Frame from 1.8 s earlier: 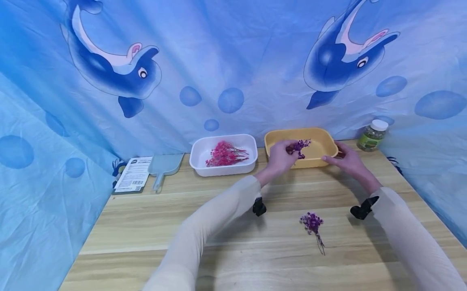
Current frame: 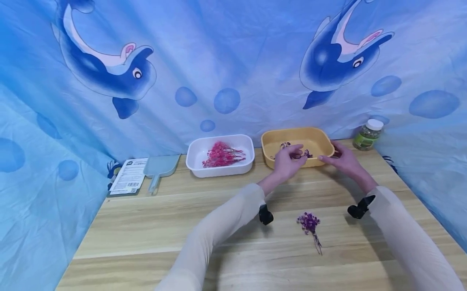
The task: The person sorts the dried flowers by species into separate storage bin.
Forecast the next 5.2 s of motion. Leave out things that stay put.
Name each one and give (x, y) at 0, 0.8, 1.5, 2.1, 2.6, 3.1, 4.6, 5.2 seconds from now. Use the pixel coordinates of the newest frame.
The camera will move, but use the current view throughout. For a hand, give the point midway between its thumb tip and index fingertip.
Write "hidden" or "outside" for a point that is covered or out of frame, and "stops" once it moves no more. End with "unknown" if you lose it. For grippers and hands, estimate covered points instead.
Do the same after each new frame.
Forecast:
bushy purple dried flower sprig: (310, 225) (310, 225) (310, 225) (308, 221) (306, 219) (304, 216) (290, 147) (284, 135)
left hand: (303, 153) (304, 204) (313, 223) (307, 224) (305, 223) (303, 220) (288, 146) (282, 135)

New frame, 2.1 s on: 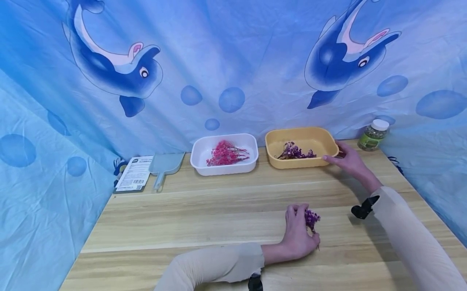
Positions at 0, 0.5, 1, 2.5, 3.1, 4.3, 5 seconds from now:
bushy purple dried flower sprig: (312, 220) (309, 218) (308, 215) (294, 146) (288, 135) (293, 148) (293, 148)
left hand: (311, 224) (309, 223) (307, 219) (292, 146) (286, 135) (289, 134) (292, 144)

